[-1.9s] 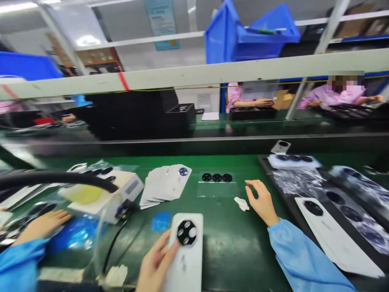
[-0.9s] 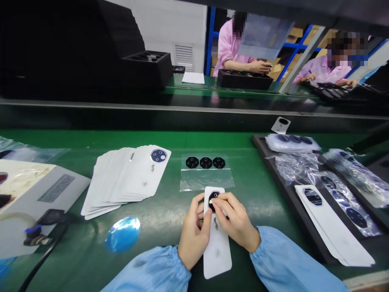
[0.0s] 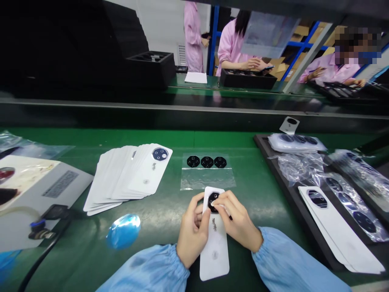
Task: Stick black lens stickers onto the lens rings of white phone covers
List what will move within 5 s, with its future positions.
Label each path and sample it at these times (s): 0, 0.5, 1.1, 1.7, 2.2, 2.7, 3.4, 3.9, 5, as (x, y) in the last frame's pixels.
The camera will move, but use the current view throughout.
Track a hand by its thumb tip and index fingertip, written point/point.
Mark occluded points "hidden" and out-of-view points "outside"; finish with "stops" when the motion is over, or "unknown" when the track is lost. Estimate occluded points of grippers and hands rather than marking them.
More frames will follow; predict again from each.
small white wiping cloth: (221, 208) (218, 210) (221, 211) (225, 209) (223, 213) (224, 212) (235, 208) (232, 210) (249, 186)
left hand: (212, 207)/(208, 195) (213, 209)/(210, 196) (213, 208)/(210, 196) (212, 204)/(206, 190) (211, 204)/(206, 192) (212, 204)/(206, 191) (211, 202)/(203, 189) (211, 202)/(204, 189) (214, 215)/(207, 188)
right hand: (219, 205)/(213, 206) (218, 209)/(209, 207) (218, 208)/(210, 208) (222, 208)/(216, 208) (220, 210)/(212, 211) (221, 210)/(213, 210) (226, 203)/(222, 203) (224, 207)/(219, 206) (241, 181)/(240, 185)

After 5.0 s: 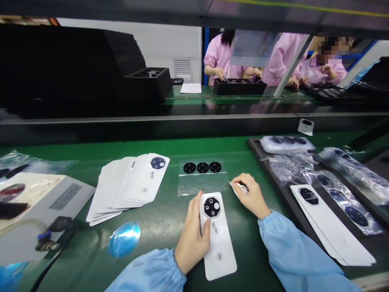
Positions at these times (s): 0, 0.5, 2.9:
white phone back cover: (217, 234) (216, 234) (211, 217)
black octagonal lens sticker: (202, 168) (202, 168) (176, 195)
left hand: (209, 218)/(202, 192) (205, 168)/(199, 164) (186, 196)/(178, 181)
right hand: (235, 183)/(234, 187) (217, 180)/(218, 169) (210, 214)/(210, 202)

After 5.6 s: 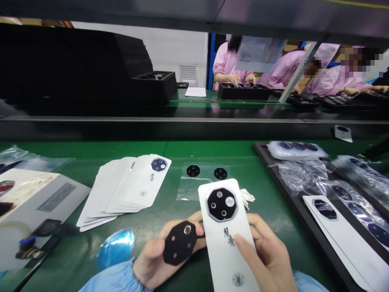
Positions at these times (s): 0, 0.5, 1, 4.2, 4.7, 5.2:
white phone back cover: (229, 242) (209, 228) (210, 241) (216, 253) stops
small white wiping cloth: (247, 197) (243, 197) (223, 217) (229, 229) stops
black octagonal lens sticker: (180, 243) (195, 227) (204, 244) hidden hidden (189, 272)
left hand: (164, 241)/(202, 234) (196, 227)/(206, 217) (210, 258)/(213, 228) (201, 259)/(205, 239) unknown
right hand: (236, 232)/(230, 230) (238, 200)/(235, 192) (226, 220)/(215, 212) (221, 220)/(225, 221) unknown

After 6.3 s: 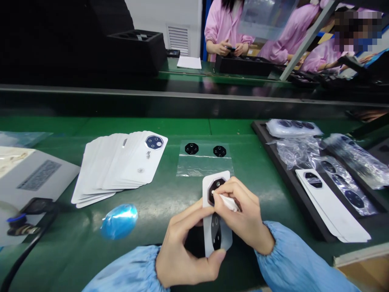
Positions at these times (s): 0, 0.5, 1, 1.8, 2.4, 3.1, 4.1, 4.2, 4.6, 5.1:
white phone back cover: (217, 215) (221, 222) (218, 216) (220, 219) (221, 220) (221, 221) (221, 220) (222, 220) (225, 225) (227, 230)
small white wiping cloth: (229, 203) (235, 205) (230, 206) (231, 208) (231, 209) (231, 208) (231, 209) (232, 209) (241, 219) (254, 228)
black octagonal lens sticker: (216, 231) (210, 227) (217, 235) (218, 241) (218, 242) (218, 242) (218, 243) (217, 242) (211, 236) (209, 239)
left hand: (220, 248)/(220, 209) (217, 247)/(221, 213) (220, 252)/(221, 210) (221, 258)/(222, 213) (225, 262)/(224, 216) (224, 263)/(222, 215) (224, 264)/(219, 216) (223, 264)/(219, 216) (217, 266)/(223, 216) (208, 267)/(214, 216)
right hand: (217, 195)/(217, 198) (223, 199)/(222, 199) (219, 201)/(215, 202) (221, 202)/(219, 205) (222, 204)/(220, 207) (221, 203)/(221, 207) (222, 205)/(222, 207) (223, 205)/(223, 207) (229, 212)/(230, 216) (244, 209)/(251, 215)

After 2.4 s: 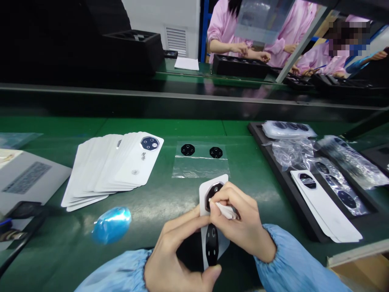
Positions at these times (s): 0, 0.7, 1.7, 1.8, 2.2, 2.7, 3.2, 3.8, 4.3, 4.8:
white phone back cover: (215, 222) (215, 223) (216, 222) (216, 223) (218, 228) (220, 233) (217, 231) (216, 228) stops
small white wiping cloth: (226, 211) (225, 210) (225, 211) (226, 211) (235, 222) (246, 230) (242, 220) (232, 217) stops
black octagonal lens sticker: (211, 245) (211, 245) (211, 245) (210, 244) (204, 239) (201, 242) (200, 241) (206, 249) stops
left hand: (218, 265)/(218, 218) (217, 266)/(216, 218) (217, 267)/(213, 218) (216, 267)/(213, 218) (209, 270)/(217, 219) (199, 271)/(208, 219) (198, 274)/(204, 218) (209, 278)/(208, 223) (209, 279)/(207, 220) (208, 275)/(207, 220)
right hand: (216, 206)/(214, 209) (216, 205)/(215, 209) (217, 206)/(216, 209) (217, 206)/(217, 209) (222, 214)/(224, 218) (237, 211)/(244, 217) (231, 213)/(229, 215) (223, 211)/(219, 216) stops

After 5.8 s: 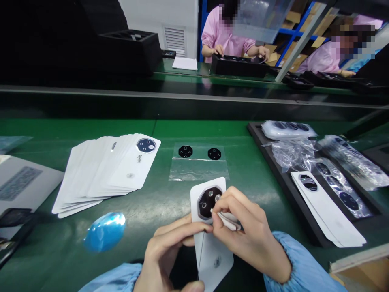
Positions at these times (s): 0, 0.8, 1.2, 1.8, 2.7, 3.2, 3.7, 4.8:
white phone back cover: (211, 234) (213, 241) (214, 244) (211, 236) (213, 242) (213, 243) (209, 244) (210, 244)
small white wiping cloth: (227, 221) (243, 230) (247, 232) (230, 226) (245, 208) stops
black octagonal lens sticker: (200, 258) (189, 255) (188, 257) (196, 260) (188, 255) (188, 257) (187, 259) (181, 245)
left hand: (202, 290)/(203, 228) (189, 288)/(201, 225) outside/(201, 227) outside/(212, 230) outside/(198, 229) outside/(202, 231) outside/(203, 231) (169, 258)/(199, 224)
right hand: (218, 216)/(217, 220) (228, 209)/(232, 213) (237, 209)/(239, 214) (221, 219)/(216, 222) (246, 195)/(245, 198) (249, 191)/(246, 195) (244, 190)/(243, 195) (245, 189)/(242, 196)

